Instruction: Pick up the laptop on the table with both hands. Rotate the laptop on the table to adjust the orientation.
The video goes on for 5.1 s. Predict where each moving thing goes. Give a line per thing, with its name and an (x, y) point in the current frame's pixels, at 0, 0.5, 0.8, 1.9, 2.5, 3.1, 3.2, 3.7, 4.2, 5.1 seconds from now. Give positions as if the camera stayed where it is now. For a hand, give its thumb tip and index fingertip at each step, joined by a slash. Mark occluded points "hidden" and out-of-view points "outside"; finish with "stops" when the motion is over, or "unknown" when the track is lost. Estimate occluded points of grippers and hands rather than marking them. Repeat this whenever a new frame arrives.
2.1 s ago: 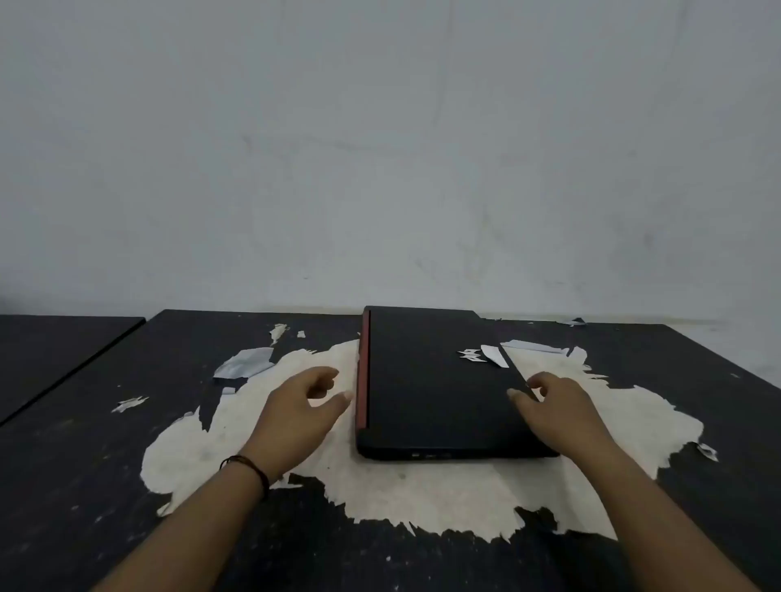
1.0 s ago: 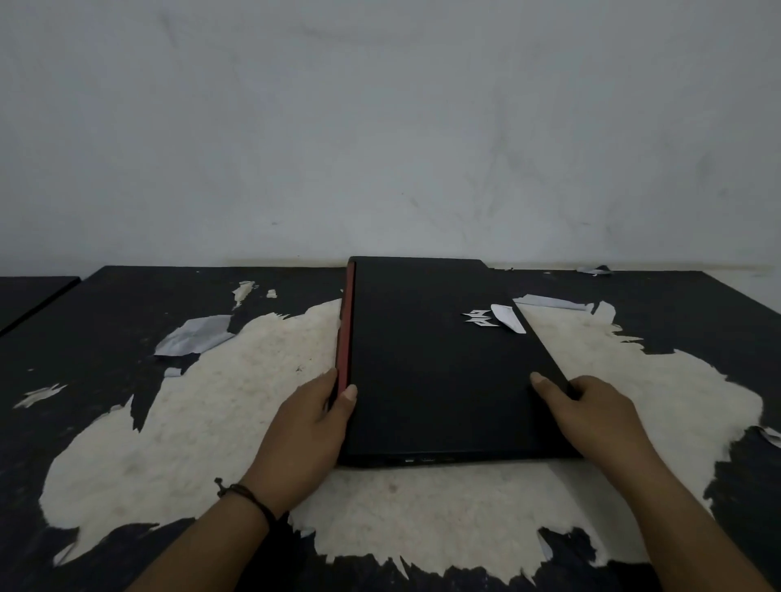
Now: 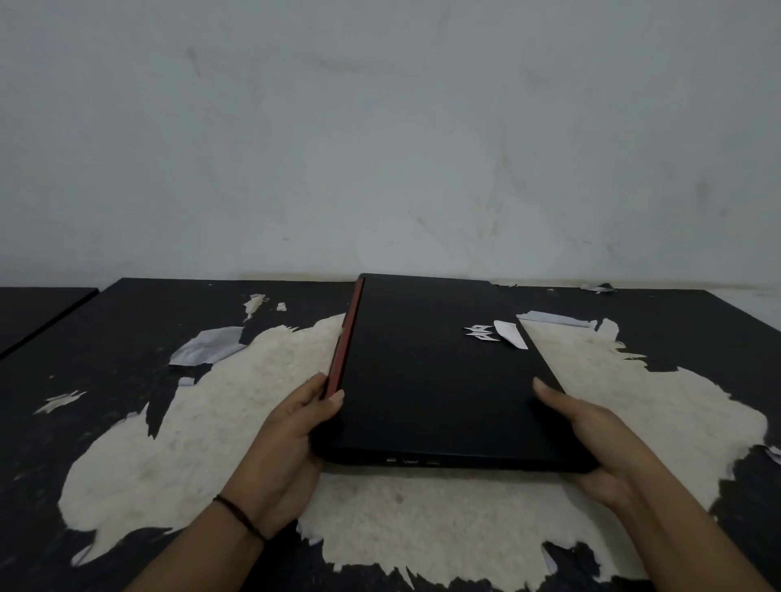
black laptop with red hinge strip: (437, 361) (439, 358) (435, 361) (390, 351) (380, 353) (416, 324) (420, 322) (413, 315) (410, 321) (401, 321)
left hand: (345, 394)/(353, 375) (332, 386)/(337, 374) (364, 403)/(367, 380) (368, 395)/(367, 365) (337, 390)/(343, 367) (326, 321)/(339, 314) (326, 316)/(340, 311) (309, 319)/(320, 310) (305, 328)/(314, 324) (301, 324)/(304, 323)
right hand: (530, 384)/(508, 393) (536, 388)/(512, 391) (530, 387)/(509, 390) (519, 334)/(481, 355) (490, 351)/(476, 336) (493, 347)/(488, 332) (490, 349)/(485, 334) (470, 350)/(459, 340) (469, 352)/(446, 362) (544, 316)/(545, 343)

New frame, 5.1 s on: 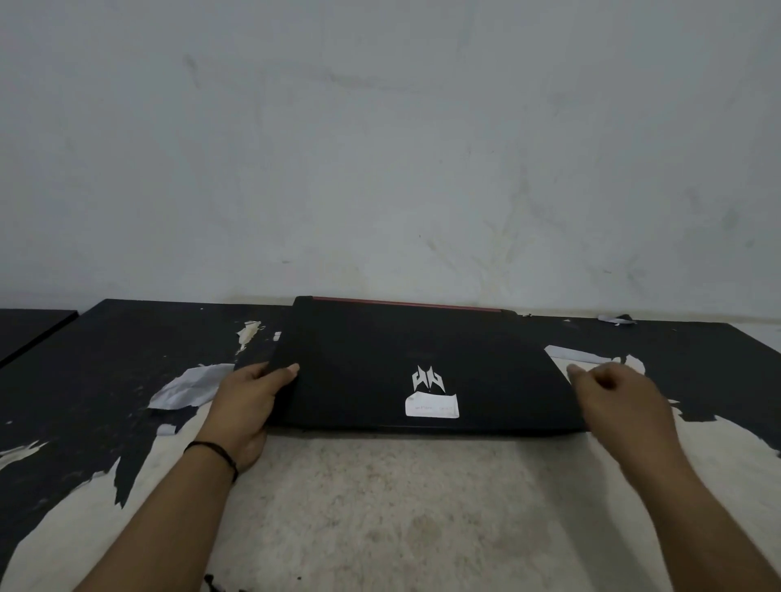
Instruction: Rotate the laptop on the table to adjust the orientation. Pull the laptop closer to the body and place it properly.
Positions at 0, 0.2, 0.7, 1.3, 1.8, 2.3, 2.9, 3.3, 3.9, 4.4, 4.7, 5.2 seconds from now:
black laptop with red hinge strip: (412, 363) (413, 363) (416, 362) (416, 367) (419, 381) (426, 409) (439, 455) (447, 501) outside outside outside outside
left hand: (300, 364)/(304, 362) (300, 363)/(305, 363) (297, 365)/(302, 363) (293, 369)/(300, 363) (287, 385)/(290, 370) (246, 413)/(259, 387) (183, 462)/(196, 440) (162, 537)/(185, 516) outside outside outside outside
right hand: (576, 363)/(577, 393) (561, 374)/(581, 386) (547, 368)/(560, 411) (550, 376)/(552, 393) (581, 394)/(569, 408) (621, 431)/(612, 436) (722, 478)/(705, 469) (770, 525)/(740, 497) outside outside outside outside

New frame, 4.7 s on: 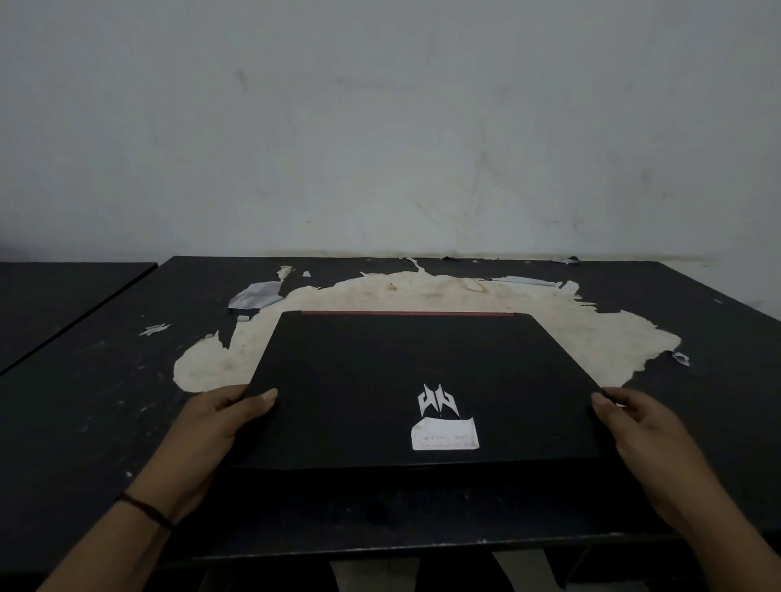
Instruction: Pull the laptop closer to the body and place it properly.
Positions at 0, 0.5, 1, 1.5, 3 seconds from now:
left hand: (277, 395)/(291, 397) (288, 389)/(271, 416) (281, 373)/(246, 418) (276, 377)/(243, 420) (258, 335)/(262, 329)
right hand: (596, 392)/(591, 386) (588, 393)/(579, 391) (580, 404)/(586, 389) (579, 404)/(589, 386) (592, 403)/(582, 404)

